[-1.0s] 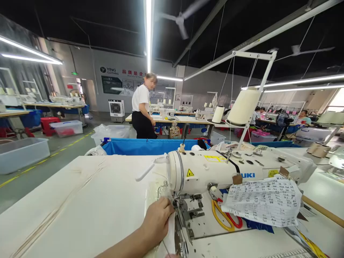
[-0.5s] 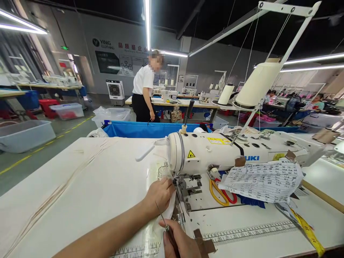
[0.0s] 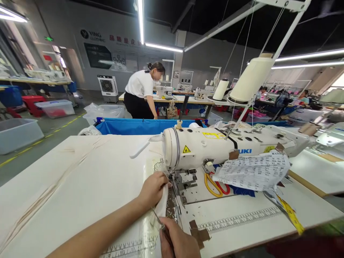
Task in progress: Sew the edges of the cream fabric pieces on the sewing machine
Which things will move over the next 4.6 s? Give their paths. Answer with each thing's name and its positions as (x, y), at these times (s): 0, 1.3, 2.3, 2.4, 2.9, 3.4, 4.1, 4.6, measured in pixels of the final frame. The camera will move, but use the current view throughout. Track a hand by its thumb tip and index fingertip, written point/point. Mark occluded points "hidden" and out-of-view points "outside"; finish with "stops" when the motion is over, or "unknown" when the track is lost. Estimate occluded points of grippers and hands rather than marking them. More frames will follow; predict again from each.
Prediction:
cream fabric piece: (161, 203) (167, 208) stops

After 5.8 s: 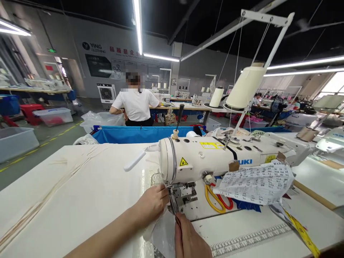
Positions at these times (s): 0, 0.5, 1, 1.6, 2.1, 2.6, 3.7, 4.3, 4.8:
wooden-handled awl: (175, 216) (176, 219) (177, 222) outside outside (185, 255) (173, 232) (180, 239) (204, 244)
cream fabric piece: (163, 229) (164, 230) (165, 235) outside outside outside (171, 238) (168, 235) (170, 220)
left hand: (165, 198)/(165, 207) (166, 199)/(166, 206) (164, 204)/(163, 209) (166, 209)/(170, 207) (161, 214)/(172, 206) (168, 217)/(172, 202) (166, 219)/(174, 207) (166, 218)/(172, 206) (172, 224)/(174, 208)

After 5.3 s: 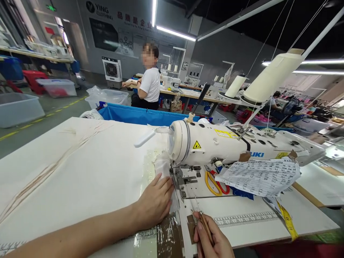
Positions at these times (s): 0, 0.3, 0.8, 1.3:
wooden-handled awl: (203, 219) (202, 218) (201, 218) (180, 213)
cream fabric piece: (163, 172) (163, 170) (162, 168) (160, 163)
left hand: (171, 198)/(175, 185) (170, 195)/(175, 185) (172, 197)/(174, 185) (169, 189)/(171, 180)
right hand: (196, 216)/(190, 213) (196, 215)/(189, 212) (193, 219)/(189, 211) (177, 213)/(170, 206)

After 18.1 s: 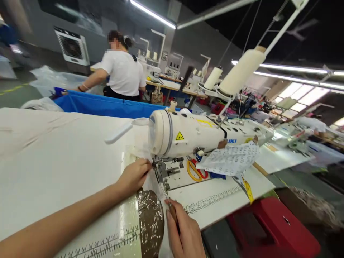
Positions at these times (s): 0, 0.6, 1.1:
wooden-handled awl: (170, 205) (164, 186) (164, 186)
right hand: (171, 215)/(163, 203) (167, 195)/(163, 185) (166, 195)/(162, 185)

